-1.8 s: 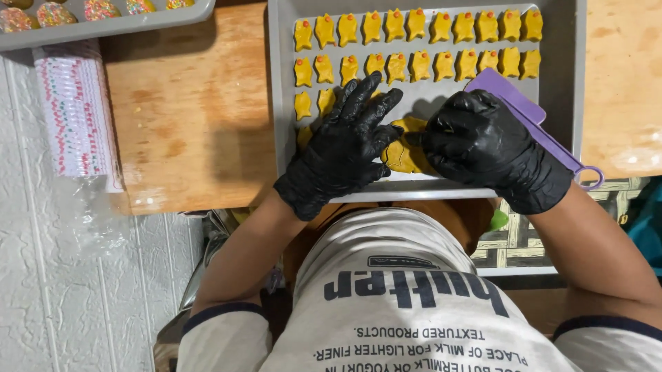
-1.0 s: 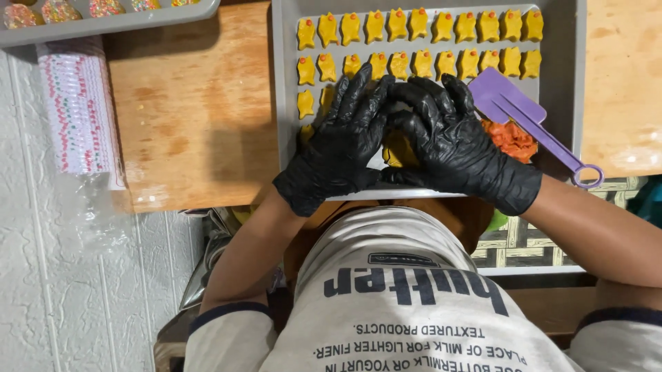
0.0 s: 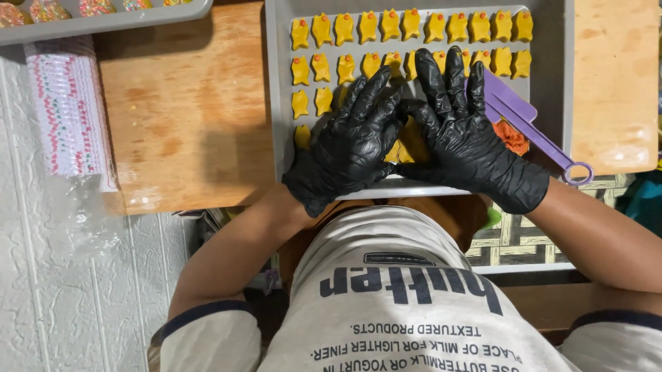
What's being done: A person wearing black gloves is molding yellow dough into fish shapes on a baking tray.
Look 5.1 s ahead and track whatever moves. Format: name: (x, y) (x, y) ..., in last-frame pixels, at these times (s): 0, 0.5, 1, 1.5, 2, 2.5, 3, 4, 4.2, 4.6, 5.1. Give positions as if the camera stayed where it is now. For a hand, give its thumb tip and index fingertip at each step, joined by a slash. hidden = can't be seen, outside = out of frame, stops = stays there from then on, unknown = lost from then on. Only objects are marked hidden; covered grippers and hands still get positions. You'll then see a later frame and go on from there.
fish-shaped metal cookie cutter: (391, 151) (391, 147) (389, 149) (387, 142) (387, 142) (382, 146) (377, 149) (365, 150) (363, 154) stops
fish-shaped yellow dough piece: hidden (388, 145) (388, 145) (388, 145) (388, 145) (383, 149) (377, 152) (365, 152) (363, 155) (364, 148) (361, 154)
left hand: (396, 120)/(400, 89) (390, 137)/(395, 112) (390, 122)/(402, 101) (379, 151)/(387, 108) (382, 139)/(384, 136) (383, 128)/(387, 141) (377, 133)/(392, 87) (361, 158)/(378, 119) (384, 123)/(385, 76) (376, 132)/(387, 81) (373, 129)/(373, 79)
right hand: (388, 168)/(396, 88) (398, 172)/(405, 87) (399, 165)/(406, 102) (399, 167)/(404, 87) (397, 167)/(399, 89) (406, 168)/(412, 88) (409, 160)/(416, 84) (399, 153)/(387, 131) (408, 158)/(390, 132) (396, 202)/(393, 156) (386, 194)/(388, 123)

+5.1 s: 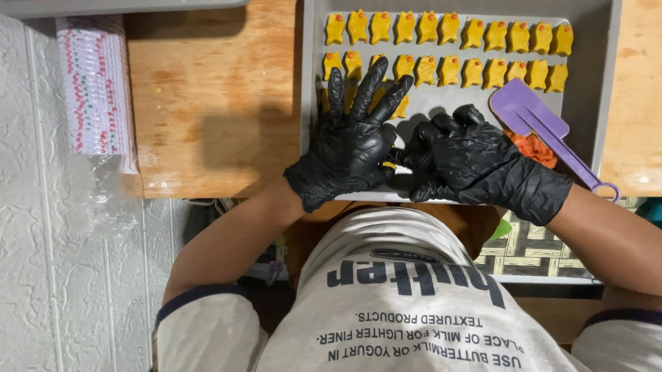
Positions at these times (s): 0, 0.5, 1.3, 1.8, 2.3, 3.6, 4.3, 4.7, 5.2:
fish-shaped metal cookie cutter: (388, 155) (388, 158) (395, 150) (420, 117) (425, 103) (424, 102) (425, 99) (413, 66) (382, 146)
fish-shaped yellow dough piece: (389, 159) (389, 158) (395, 153) (419, 119) hidden (424, 103) stops
left hand: (403, 135)/(410, 85) (371, 182)/(370, 90) (385, 149)/(385, 149) (407, 131)/(410, 105) (428, 110)/(433, 85) (425, 105)/(416, 89) (425, 98)/(419, 82) (433, 73)/(411, 54) (392, 154)/(385, 122)
right hand: (409, 200)/(417, 129) (481, 154)/(452, 128) (454, 171)/(457, 164) (462, 162)/(455, 149) (450, 139)/(436, 107) (440, 129)/(444, 118) (453, 117)/(431, 94) (456, 108)/(457, 90) (440, 114)/(432, 108)

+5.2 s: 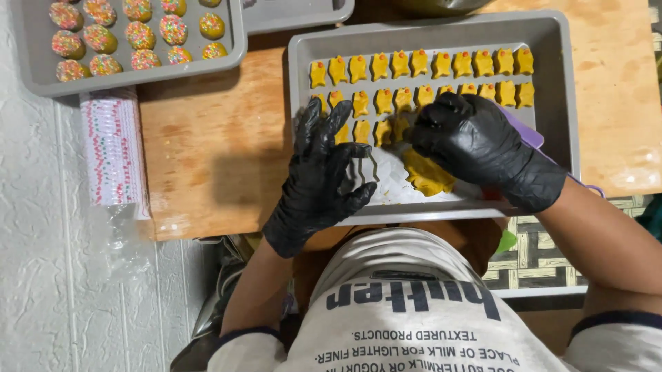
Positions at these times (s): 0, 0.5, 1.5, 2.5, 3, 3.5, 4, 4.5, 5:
fish-shaped metal cookie cutter: (363, 170) (354, 157) stops
left hand: (373, 176)/(364, 148) (368, 170)/(355, 131) (370, 166)/(357, 133) (374, 170)/(356, 129) (372, 170)/(358, 134) (375, 168)/(356, 126) (377, 166)/(361, 131) (376, 171)/(362, 134) (376, 169)/(358, 129)
right hand: (417, 135)/(409, 131) (402, 131)/(410, 107) (398, 144)/(413, 111) (403, 142)/(409, 110) (397, 141)/(401, 114) (396, 139)/(401, 115) (389, 140)/(385, 124) (390, 134)/(398, 126) (385, 140)/(395, 132)

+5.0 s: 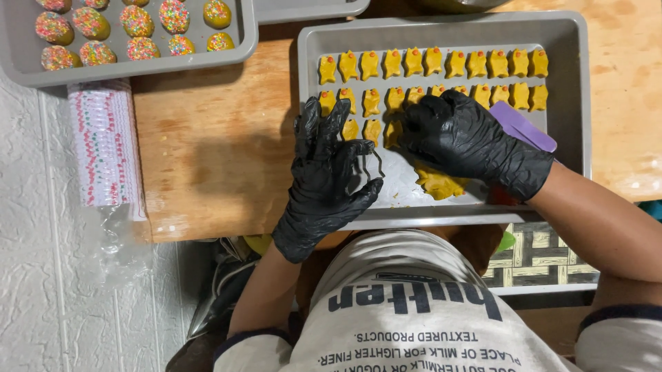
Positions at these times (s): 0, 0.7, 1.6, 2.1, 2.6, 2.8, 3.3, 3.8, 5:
fish-shaped metal cookie cutter: (370, 165) (369, 165) (367, 161) (367, 161) (365, 156) (361, 159) (361, 153) (358, 156) (364, 159)
lump of yellow dough: (440, 175) (440, 175) (453, 171) (438, 168) (439, 171) (439, 177) (430, 166) (432, 181) (435, 182)
left hand: (390, 177)/(373, 135) (383, 172)/(374, 140) (377, 173)/(370, 139) (375, 173)/(368, 139) (374, 167)/(362, 133) (371, 165)/(359, 132) (370, 165)/(360, 134) (370, 165)/(356, 139) (374, 170)/(362, 142)
right hand: (397, 146)/(408, 138) (441, 164)/(435, 148) (406, 210)/(388, 196) (433, 207)/(416, 193) (443, 200)/(425, 178) (436, 200)/(418, 164) (417, 190)/(420, 152) (433, 204)/(419, 189) (435, 204)/(433, 184)

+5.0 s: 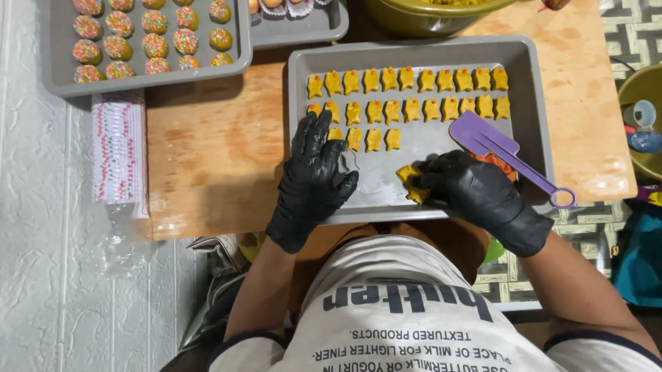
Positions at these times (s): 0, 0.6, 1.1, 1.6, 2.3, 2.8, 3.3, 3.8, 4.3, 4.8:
fish-shaped metal cookie cutter: (348, 161) (345, 157) (343, 154) (344, 156) (343, 158) (345, 157) (337, 152) (327, 149) (332, 148) (332, 150)
lump of yellow dough: (415, 184) (417, 182) (429, 192) (406, 179) (400, 187) (400, 185) (382, 179) (387, 187) (382, 183) (396, 190)
left hand: (357, 171)/(346, 145) (354, 166)/(340, 139) (352, 164)/(333, 132) (351, 165)/(329, 130) (353, 168)/(334, 140) (355, 170)/(340, 141) (347, 165)/(335, 136) (336, 160)/(322, 132) (344, 157)/(329, 133) (343, 157)/(326, 132)
right hand: (415, 203)/(413, 186) (419, 197)/(405, 157) (426, 202)/(420, 195) (413, 194)/(391, 179) (399, 211)/(401, 151) (398, 202)/(382, 167) (369, 203)/(369, 182) (414, 201)/(401, 186) (399, 197)/(364, 188) (417, 204)/(385, 175)

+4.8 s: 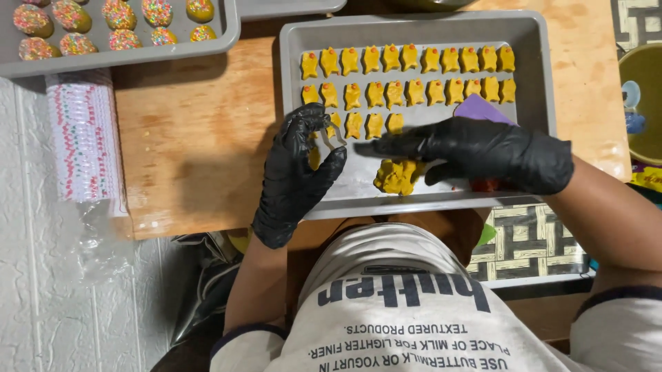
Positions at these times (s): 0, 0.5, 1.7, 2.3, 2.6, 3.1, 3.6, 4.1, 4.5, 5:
lump of yellow dough: (397, 176) (394, 177) (393, 180) (389, 178) (399, 182) (430, 157) (420, 168) (438, 172) (405, 173) hidden
right hand: (420, 190)/(386, 160) (408, 170)/(396, 169) (400, 173)/(386, 167) (390, 190)/(369, 171) (401, 188)/(387, 173) (470, 149)/(427, 150) (420, 180)/(407, 153) (425, 187)/(418, 171) (403, 202)/(385, 194) (396, 196)/(389, 177)

